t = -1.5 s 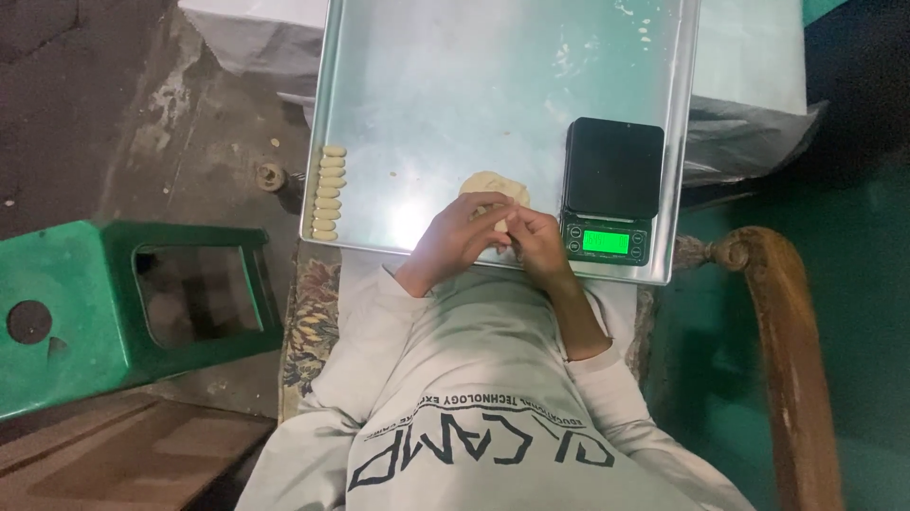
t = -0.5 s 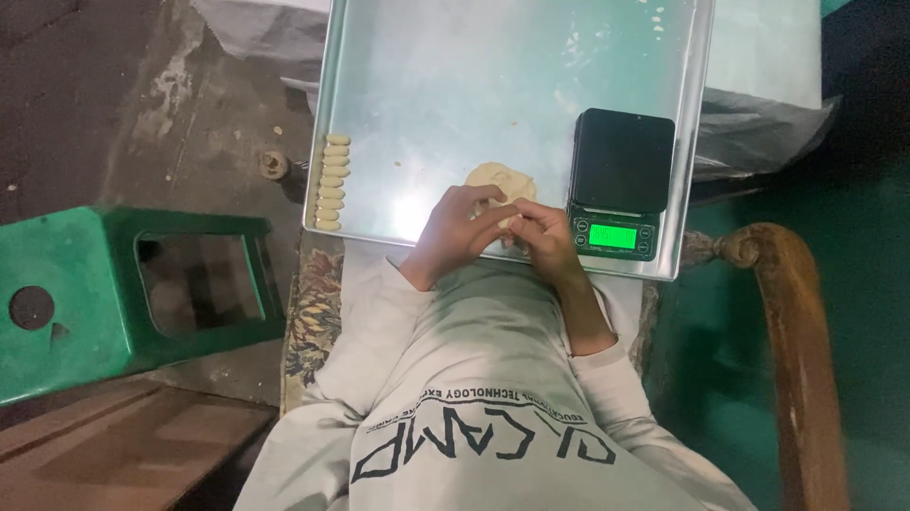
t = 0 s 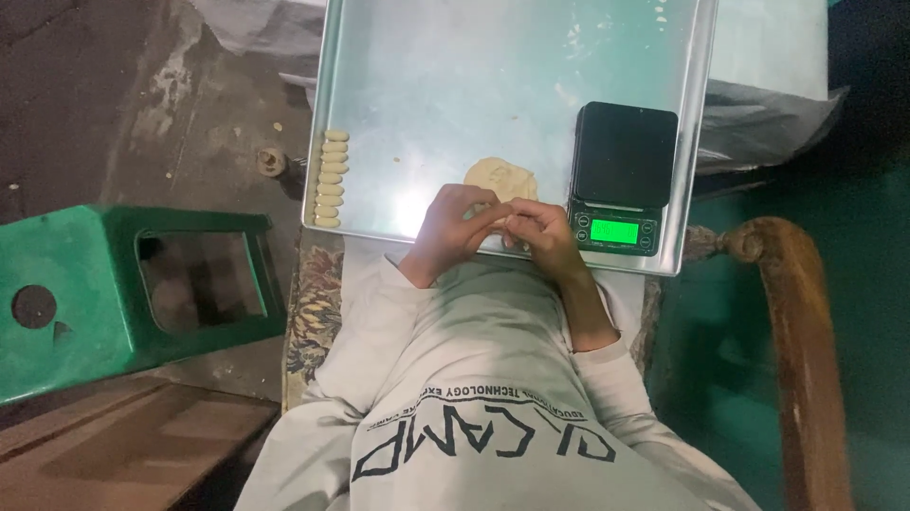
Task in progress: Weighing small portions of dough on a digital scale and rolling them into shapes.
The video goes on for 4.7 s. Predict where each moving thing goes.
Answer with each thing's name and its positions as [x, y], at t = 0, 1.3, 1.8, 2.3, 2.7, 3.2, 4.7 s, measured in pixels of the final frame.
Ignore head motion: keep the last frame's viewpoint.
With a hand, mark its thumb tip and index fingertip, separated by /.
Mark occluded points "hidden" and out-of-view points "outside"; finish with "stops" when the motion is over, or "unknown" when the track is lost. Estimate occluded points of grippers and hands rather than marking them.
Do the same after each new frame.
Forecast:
left hand: [511, 225]/[520, 211] [508, 227]/[517, 209] [508, 224]/[515, 210] [509, 223]/[514, 206] [503, 224]/[506, 208] [483, 218]/[493, 205] [359, 110]/[363, 112]
right hand: [508, 215]/[503, 231] [506, 215]/[500, 223] [504, 215]/[505, 234] [506, 212]/[506, 226] [497, 211]/[502, 233] [502, 211]/[495, 236] [527, 196]/[518, 183]

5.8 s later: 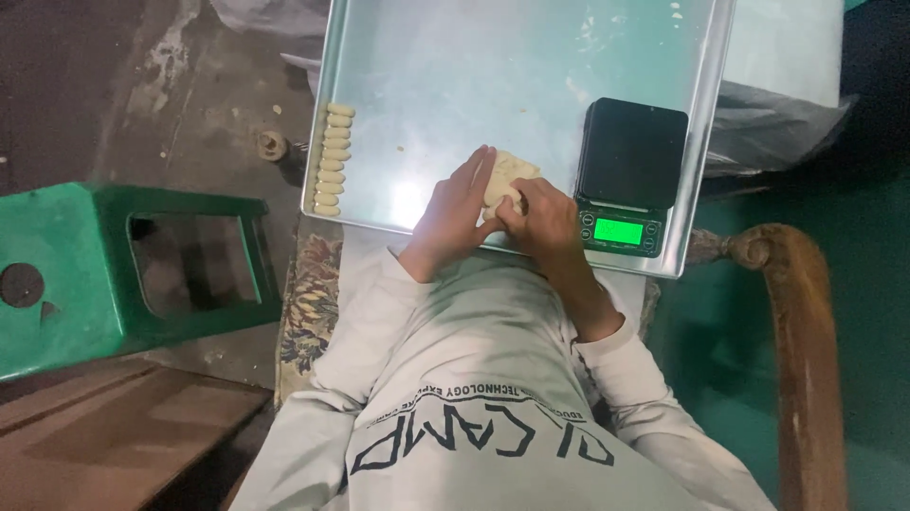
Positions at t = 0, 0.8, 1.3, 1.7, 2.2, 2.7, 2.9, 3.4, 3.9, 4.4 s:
small pinch of dough: hidden [525, 197] [645, 149] stops
right hand: [502, 195]/[513, 189] [531, 203]/[523, 194] [647, 153]/[654, 145] [623, 160]/[618, 155] [504, 192]/[503, 189] [515, 192]/[514, 193] [513, 194]/[513, 194] [515, 201]/[515, 192] [506, 201]/[514, 197] [633, 160]/[638, 158]

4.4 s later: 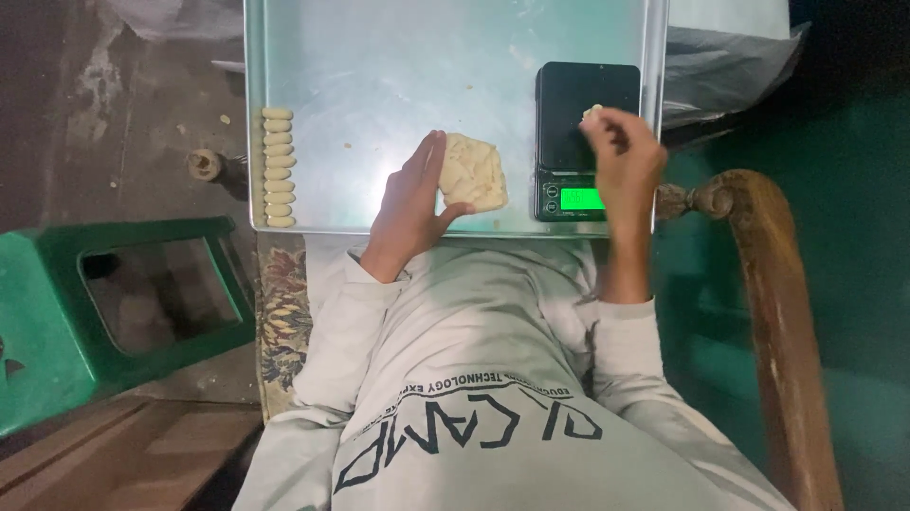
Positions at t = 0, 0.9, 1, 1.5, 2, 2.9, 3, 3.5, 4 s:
small pinch of dough: [591, 112] [591, 112] [591, 112] [591, 112] [591, 112] [480, 192] [464, 203] hidden hidden
left hand: [475, 206]/[444, 134] [475, 206]/[443, 134] [475, 207]/[444, 133] [471, 204]/[447, 133] [476, 203]/[447, 131] [488, 213]/[483, 163] [487, 213]/[484, 168] [488, 192]/[499, 171] [487, 206]/[495, 166]
right hand: [587, 123]/[592, 120] [561, 138]/[569, 113] [508, 171]/[508, 158] [465, 189]/[474, 182] [480, 183]/[484, 181] [486, 182]/[481, 203] [476, 187]/[472, 211] [479, 191]/[474, 189] [467, 194]/[472, 193]

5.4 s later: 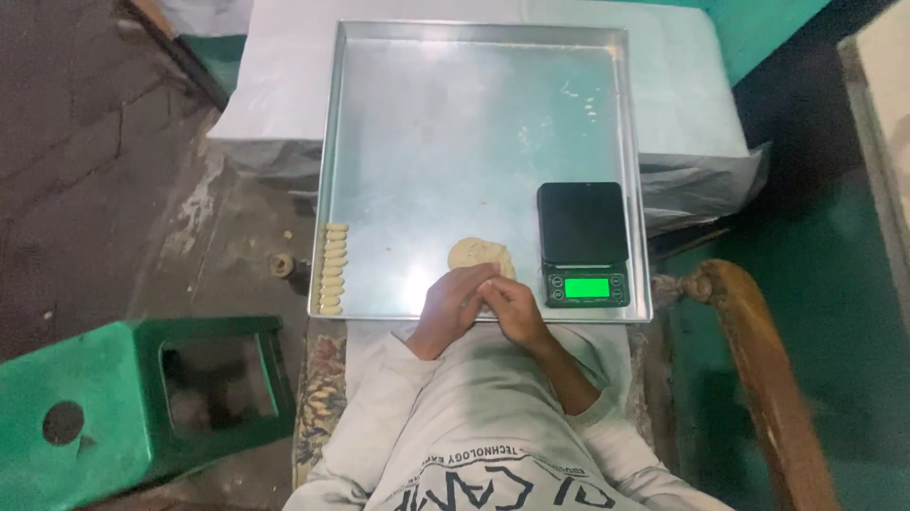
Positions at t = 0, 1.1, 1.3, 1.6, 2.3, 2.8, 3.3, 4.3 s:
left hand: [488, 289]/[494, 269] [493, 290]/[501, 267] [488, 287]/[496, 267] [493, 293]/[502, 273] [488, 295]/[493, 274] [463, 284]/[468, 277] [474, 285]/[464, 245] [476, 288]/[470, 290]
right hand: [484, 282]/[478, 303] [494, 272]/[482, 285] [491, 280]/[482, 267] [492, 281]/[491, 282] [490, 278]/[488, 279] [488, 282]/[485, 267] [488, 291]/[494, 290] [486, 287]/[487, 283]

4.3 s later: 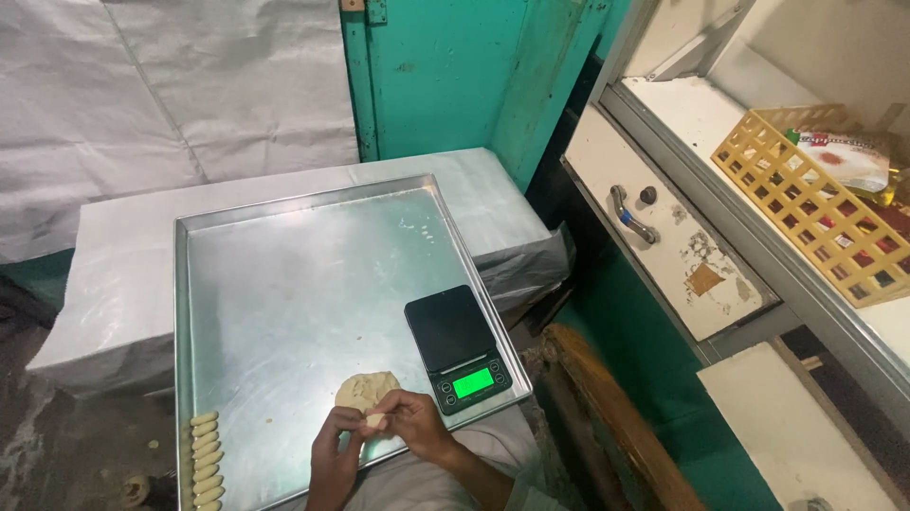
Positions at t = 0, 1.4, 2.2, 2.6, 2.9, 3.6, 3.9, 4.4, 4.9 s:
left hand: [367, 425]/[362, 429] [382, 430]/[367, 426] [377, 426]/[364, 408] [365, 418]/[362, 416] [374, 421]/[367, 416] [379, 422]/[372, 411] [375, 424]/[374, 418] [372, 424]/[361, 401] [373, 422]/[365, 416]
right hand: [375, 420]/[376, 415] [380, 419]/[374, 420] [381, 417]/[379, 414] [376, 421]/[369, 408] [381, 416]/[377, 415] [385, 407]/[382, 402] [389, 405]/[382, 403] [388, 412]/[389, 407] [375, 420]/[372, 411]

